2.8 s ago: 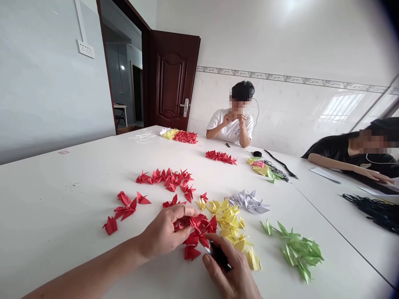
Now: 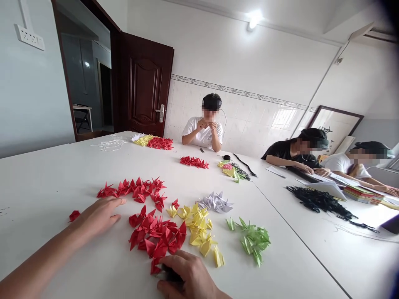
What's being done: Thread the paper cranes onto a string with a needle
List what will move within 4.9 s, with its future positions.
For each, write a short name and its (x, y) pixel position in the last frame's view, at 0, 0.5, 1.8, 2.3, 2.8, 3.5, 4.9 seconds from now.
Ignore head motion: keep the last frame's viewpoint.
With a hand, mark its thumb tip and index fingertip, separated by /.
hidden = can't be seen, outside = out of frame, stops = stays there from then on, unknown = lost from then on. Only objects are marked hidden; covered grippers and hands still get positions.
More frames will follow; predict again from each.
black thread snips: (171, 275) (172, 280) (182, 263) (188, 266) (187, 267) (183, 263) (178, 263)
red paper crane: hidden (119, 202) (164, 245) (164, 251) (165, 244) (161, 248) (155, 237)
left hand: (117, 213)/(125, 203) (127, 203)/(133, 195) (163, 251)/(169, 227) (168, 258)/(173, 243) (163, 244)/(168, 234) (164, 253)/(171, 238) (156, 236)/(161, 222)
right hand: (164, 291)/(157, 274) (163, 290)/(155, 272) (168, 255)/(164, 247) (172, 260)/(167, 253) (170, 252)/(170, 243) (171, 257)/(168, 251) (169, 261)/(167, 244)

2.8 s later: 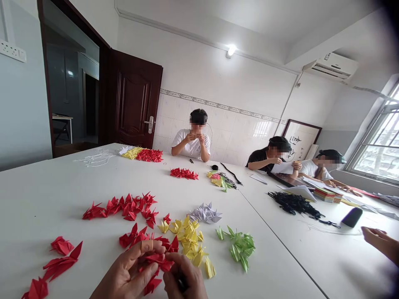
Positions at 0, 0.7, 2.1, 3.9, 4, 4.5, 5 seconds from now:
black thread snips: (181, 282) (177, 279) (172, 280) outside outside outside (171, 283)
red paper crane: (160, 261) (156, 265) (151, 255) hidden hidden hidden hidden
red paper crane: (58, 244) (58, 244) (58, 244) (52, 248) (54, 248) (92, 221) (141, 260)
left hand: (159, 261)/(162, 250) (159, 271)/(165, 255) (151, 255)/(155, 240) (58, 246)/(66, 239) (60, 248)/(65, 244) (102, 219)/(103, 220) (141, 261)/(144, 264)
right hand: (164, 269)/(164, 260) (165, 274)/(162, 268) (163, 279)/(161, 261) outside outside outside (163, 283)/(159, 270)

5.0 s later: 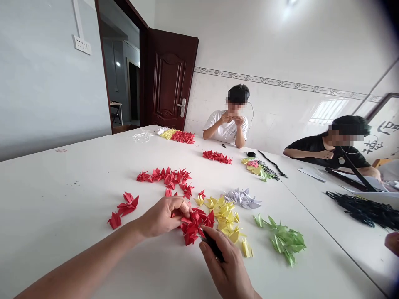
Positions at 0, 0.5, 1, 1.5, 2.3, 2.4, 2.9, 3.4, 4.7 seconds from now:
black thread snips: (212, 245) (211, 250) (213, 246) (214, 245) (212, 244) (212, 242) (214, 243) (212, 248) (203, 260)
red paper crane: (189, 218) (191, 226) (195, 227) (197, 227) (197, 226) (198, 225) (198, 228) (193, 226) hidden
left hand: (184, 219)/(187, 223) (185, 225)/(193, 232) (188, 229)/(195, 234) (190, 230)/(195, 234) (191, 232)/(196, 238) (192, 232)/(196, 237) (192, 232)/(196, 238) (186, 222)/(191, 225) (129, 196)/(134, 193)
right hand: (205, 243)/(200, 231) (205, 247)/(198, 235) (207, 243)/(200, 232) (206, 242)/(202, 233) (205, 240)/(202, 237) (206, 239)/(202, 236) (206, 238)/(202, 238) (203, 242)/(201, 235) (191, 259)/(190, 250)

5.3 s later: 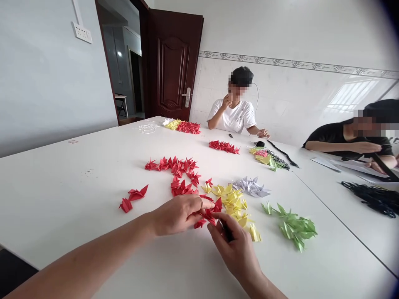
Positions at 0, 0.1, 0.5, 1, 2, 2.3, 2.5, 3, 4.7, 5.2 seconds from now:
black thread snips: (226, 230) (227, 230) (224, 229) (228, 232) (222, 223) (219, 224) (219, 224) (216, 225) (209, 232) (207, 233)
right hand: (211, 225)/(211, 220) (214, 224)/(211, 218) (214, 224)/(208, 221) (219, 227)/(210, 221) (217, 222)/(210, 218) (214, 224)/(209, 223) (214, 224)/(208, 223) (210, 223)/(206, 226) (200, 235)/(205, 239) (201, 240)/(208, 240)

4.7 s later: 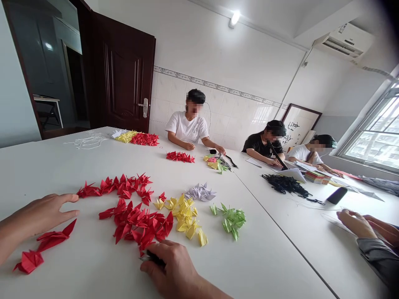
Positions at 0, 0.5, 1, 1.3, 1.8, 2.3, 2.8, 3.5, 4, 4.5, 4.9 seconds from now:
black thread snips: (155, 260) (153, 261) (155, 264) (155, 267) (156, 268) (157, 263) (158, 259) (157, 263) (158, 264) (160, 265) (156, 264)
red paper crane: (59, 238) (59, 238) (59, 238) (59, 238) (82, 228) (132, 243) (141, 255) hidden hidden hidden hidden
red paper crane: (47, 238) (47, 238) (47, 238) (47, 238) (47, 238) (47, 238) (47, 238) (47, 238) (47, 238) (55, 239) (119, 223)
right hand: (145, 268)/(150, 271) (145, 274)/(153, 271) (146, 270)/(141, 269) (145, 271)/(141, 264) (145, 271)/(141, 265) (147, 268)/(142, 261) (149, 260)/(144, 260) (147, 266)/(142, 262) (147, 268)/(143, 260) (145, 269)/(142, 260) (146, 268)/(141, 263)

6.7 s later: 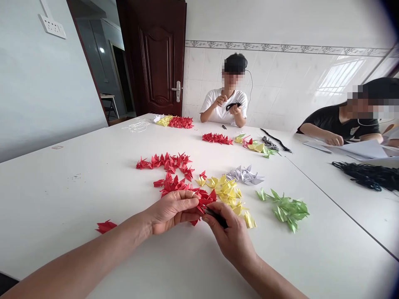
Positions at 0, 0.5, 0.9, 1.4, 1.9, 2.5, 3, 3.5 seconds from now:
black thread snips: (216, 218) (216, 217) (216, 217) (216, 217) (216, 218) (216, 218) (211, 222) (205, 229)
left hand: (200, 200)/(198, 200) (200, 201)/(198, 202) (201, 201)/(199, 201) (201, 201)/(199, 202) (201, 201)/(199, 202) (200, 201)/(197, 201) (179, 176)/(177, 169) (172, 176)/(172, 165)
right hand: (207, 215)/(207, 212) (206, 215)/(206, 212) (206, 215)/(206, 214) (207, 215)/(205, 214) (207, 214)/(205, 215) (207, 214)/(204, 213) (200, 222)/(199, 217) (196, 231)/(193, 226)

